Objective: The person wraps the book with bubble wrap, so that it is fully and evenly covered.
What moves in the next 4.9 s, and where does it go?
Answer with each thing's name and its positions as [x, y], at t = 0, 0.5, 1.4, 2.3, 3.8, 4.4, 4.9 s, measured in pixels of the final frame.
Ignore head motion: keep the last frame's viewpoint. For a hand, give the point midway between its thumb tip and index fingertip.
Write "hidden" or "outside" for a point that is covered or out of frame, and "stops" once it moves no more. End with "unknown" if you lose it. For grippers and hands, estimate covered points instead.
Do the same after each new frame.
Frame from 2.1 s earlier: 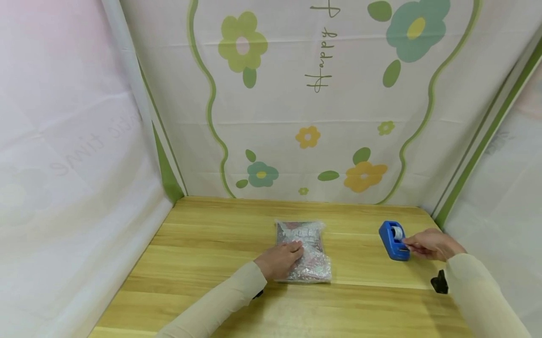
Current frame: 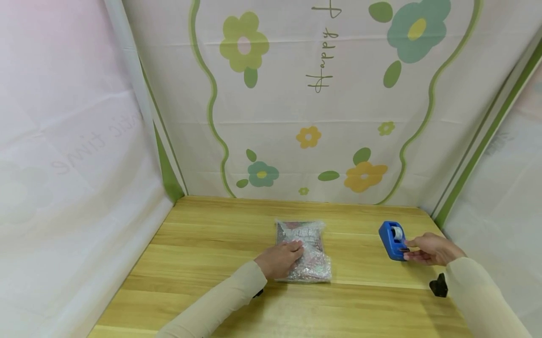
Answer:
strip of clear tape: hidden hidden [403, 252] [406, 256] [408, 264] stops
right hand: [409, 248] [410, 249] [413, 260] [416, 257] [415, 270] stops

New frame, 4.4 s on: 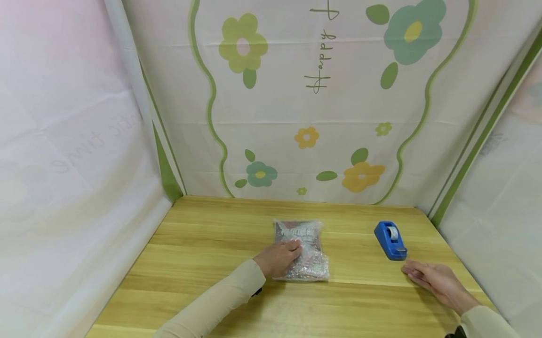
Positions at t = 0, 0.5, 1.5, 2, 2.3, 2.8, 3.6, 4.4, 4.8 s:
strip of clear tape: [404, 262] [405, 261] [405, 259] [404, 259] [405, 261] [411, 255] [374, 228] [328, 221] [314, 231]
right hand: [412, 271] [412, 270] [414, 272] [412, 271] [413, 273] [419, 259] [377, 228] [332, 227] [317, 238]

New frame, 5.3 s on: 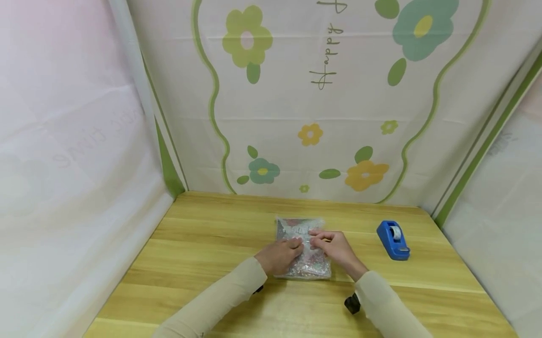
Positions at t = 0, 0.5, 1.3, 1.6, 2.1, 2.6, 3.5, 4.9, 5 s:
strip of clear tape: [309, 238] [307, 241] [306, 244] [306, 244] [306, 243] [306, 243] [306, 243] [318, 246] [319, 245]

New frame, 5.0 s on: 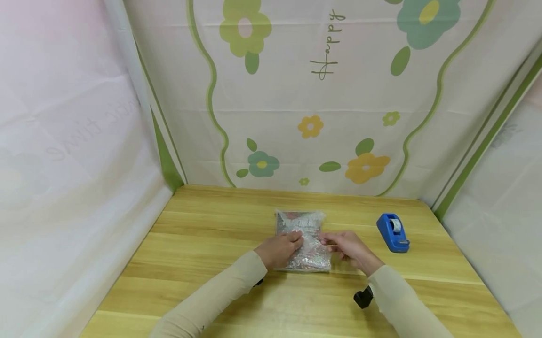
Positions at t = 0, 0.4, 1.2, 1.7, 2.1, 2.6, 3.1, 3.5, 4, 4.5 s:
strip of clear tape: [319, 238] [315, 233] [305, 237] stops
right hand: [321, 240] [317, 235] [307, 241] [308, 246] stops

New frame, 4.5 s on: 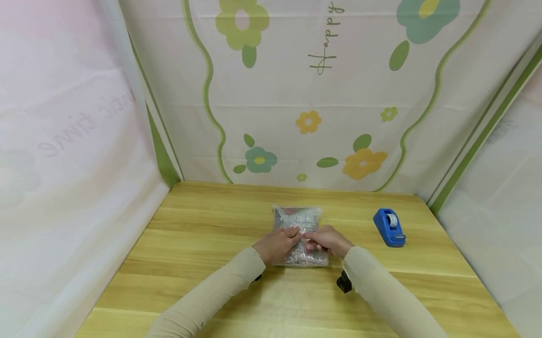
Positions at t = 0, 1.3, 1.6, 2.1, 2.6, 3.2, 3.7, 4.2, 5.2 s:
right hand: [305, 244] [306, 247] [305, 246] [312, 240] [305, 231] stops

